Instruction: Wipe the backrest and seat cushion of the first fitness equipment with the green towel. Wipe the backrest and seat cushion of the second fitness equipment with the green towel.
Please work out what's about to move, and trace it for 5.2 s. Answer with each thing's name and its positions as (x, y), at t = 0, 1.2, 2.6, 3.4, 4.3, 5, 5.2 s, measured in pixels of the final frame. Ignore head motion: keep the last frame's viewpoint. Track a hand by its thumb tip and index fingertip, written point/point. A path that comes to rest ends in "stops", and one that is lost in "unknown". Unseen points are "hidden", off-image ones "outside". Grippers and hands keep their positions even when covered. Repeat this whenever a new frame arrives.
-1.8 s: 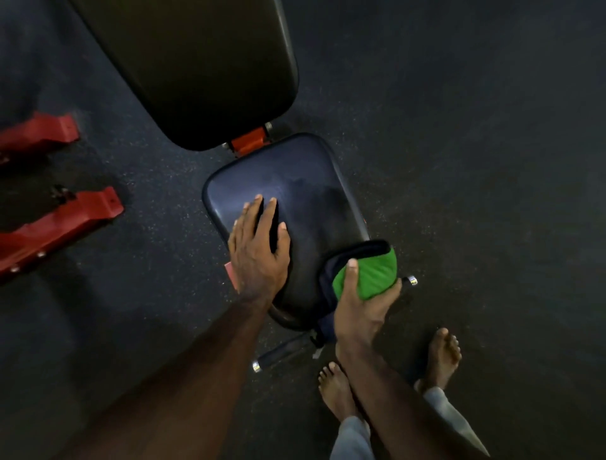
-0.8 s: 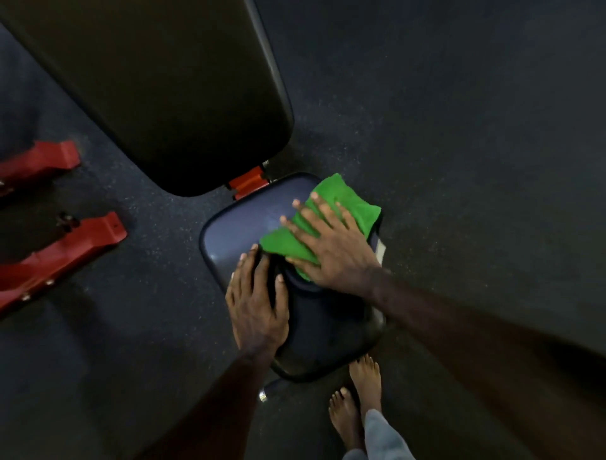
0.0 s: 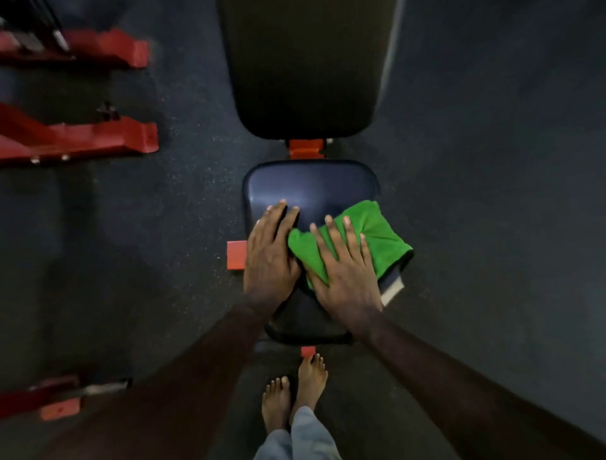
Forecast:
green towel with dark backing: (358, 243) (265, 252) (333, 228) (363, 204) hidden hidden hidden
left hand: (293, 245)/(287, 211) (280, 320)/(264, 333) (311, 290)/(276, 290) (330, 254)/(302, 252) unknown
right hand: (309, 266)/(318, 224) (288, 298)/(246, 288) (358, 286)/(316, 270) (380, 241)/(347, 212) unknown

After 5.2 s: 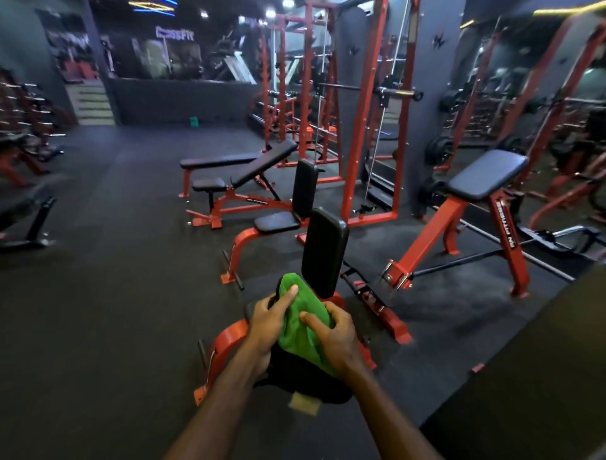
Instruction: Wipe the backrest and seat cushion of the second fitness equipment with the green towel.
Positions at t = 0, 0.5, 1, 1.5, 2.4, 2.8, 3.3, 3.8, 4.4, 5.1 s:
green towel with dark backing: (303, 334) (248, 267) (257, 237) (296, 217) (330, 224) (331, 223) (333, 225) (330, 221) (325, 220) (325, 221)
left hand: (297, 292)/(304, 298) (245, 226)/(251, 233) (250, 210)/(252, 211) (293, 197)/(292, 201) (321, 220)/(321, 219) (324, 217)/(324, 219) (320, 213)/(322, 219) stops
right hand: (301, 316)/(307, 319) (244, 248)/(253, 251) (265, 221)/(270, 230) (303, 211)/(303, 213) (336, 219)/(336, 218) (338, 215)/(340, 216) (328, 220)/(341, 219) (325, 213)/(337, 214) (320, 215)/(333, 211) (318, 216)/(331, 210)

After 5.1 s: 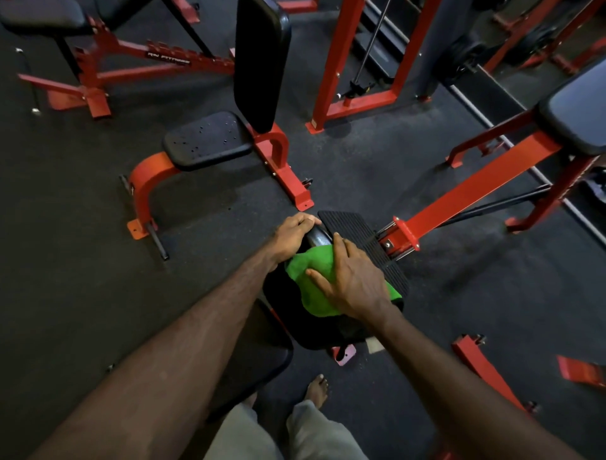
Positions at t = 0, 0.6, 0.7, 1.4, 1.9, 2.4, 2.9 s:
green towel with dark backing: (324, 278) (345, 303) (349, 308) (352, 308) (352, 324) (349, 328) (331, 334)
left hand: (308, 222)/(317, 227) (307, 222)/(318, 228) (308, 222)/(320, 228) (352, 239)/(331, 248) (349, 244)/(327, 248) (389, 282)/(365, 276) (376, 280)/(360, 281)
right hand: (307, 269)/(338, 231) (332, 300)/(367, 266) (339, 307)/(376, 272) (335, 300)/(383, 273) (335, 324)/(388, 301) (336, 325)/(380, 303) (329, 323)/(367, 307)

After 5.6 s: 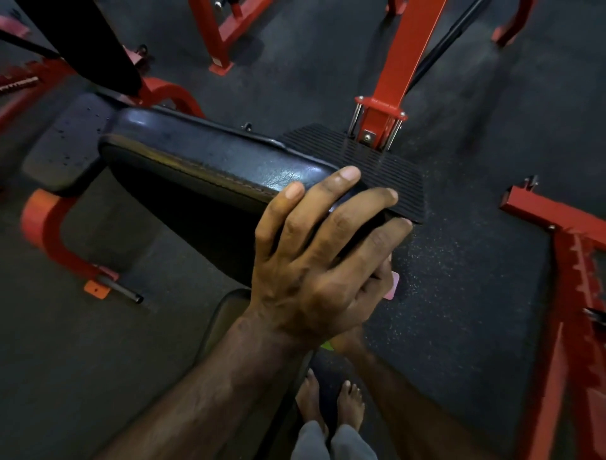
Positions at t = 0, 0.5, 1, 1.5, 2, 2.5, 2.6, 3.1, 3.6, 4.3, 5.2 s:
green towel with dark backing: hidden hidden (374, 325) (401, 283) (399, 280) (404, 229) (377, 174) (212, 182) (123, 150) (124, 132) (144, 213)

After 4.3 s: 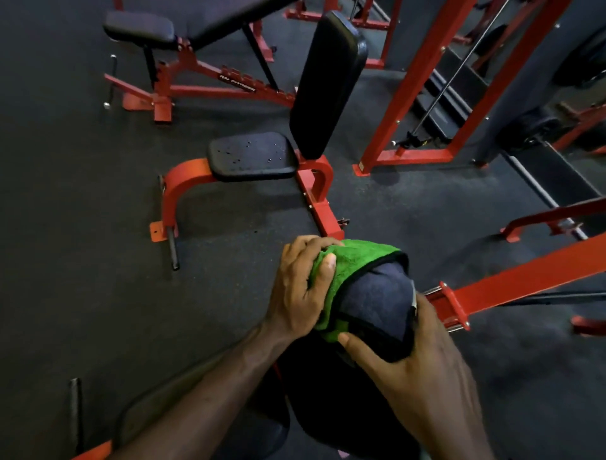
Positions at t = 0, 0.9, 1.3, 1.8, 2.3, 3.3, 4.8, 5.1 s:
green towel with dark backing: (362, 285) (310, 300) (285, 316) (288, 327) (273, 343) (270, 346) (292, 409) (283, 385)
left hand: (329, 254)/(339, 246) (282, 329)/(283, 327) (302, 352)/(285, 346) (307, 361)/(289, 353) (300, 369)/(285, 362) (297, 400)/(287, 389) outside (286, 425)/(281, 410)
right hand: (339, 353)/(404, 274) (296, 295)/(303, 252) (280, 318)/(288, 281) (288, 325)/(283, 297) (271, 363)/(271, 320) (273, 387)/(275, 348) (319, 437)/(293, 414) (311, 441)/(299, 399)

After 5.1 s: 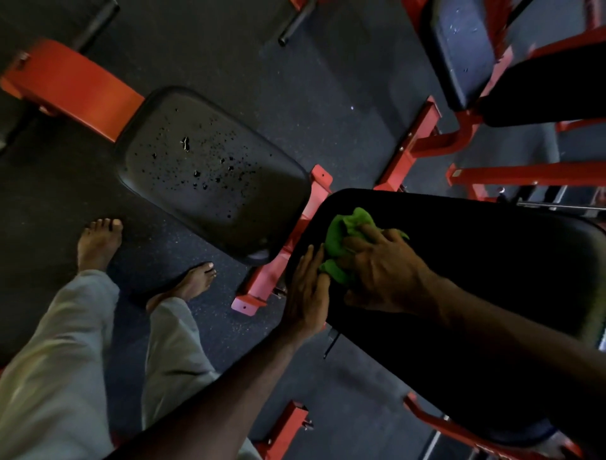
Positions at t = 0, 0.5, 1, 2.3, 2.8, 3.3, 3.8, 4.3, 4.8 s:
green towel with dark backing: (347, 242) (393, 206) (387, 238) (474, 256) (515, 242) (424, 296) (413, 231) (351, 250) (335, 222)
left hand: (290, 263)/(283, 248) (345, 261)/(339, 243) (367, 260)/(357, 239) (441, 262)/(433, 234) (439, 261)/(443, 240) (408, 272)/(395, 242) (370, 261)/(360, 248) (328, 257)/(335, 263) (299, 243)/(313, 253)
right hand: (339, 301)/(335, 263) (382, 250)/(380, 207) (372, 303)/(369, 258) (455, 299)/(454, 244) (469, 298)/(481, 240) (401, 364)/(396, 309) (376, 269)/(380, 238) (319, 298)/(328, 256) (298, 255)/(312, 226)

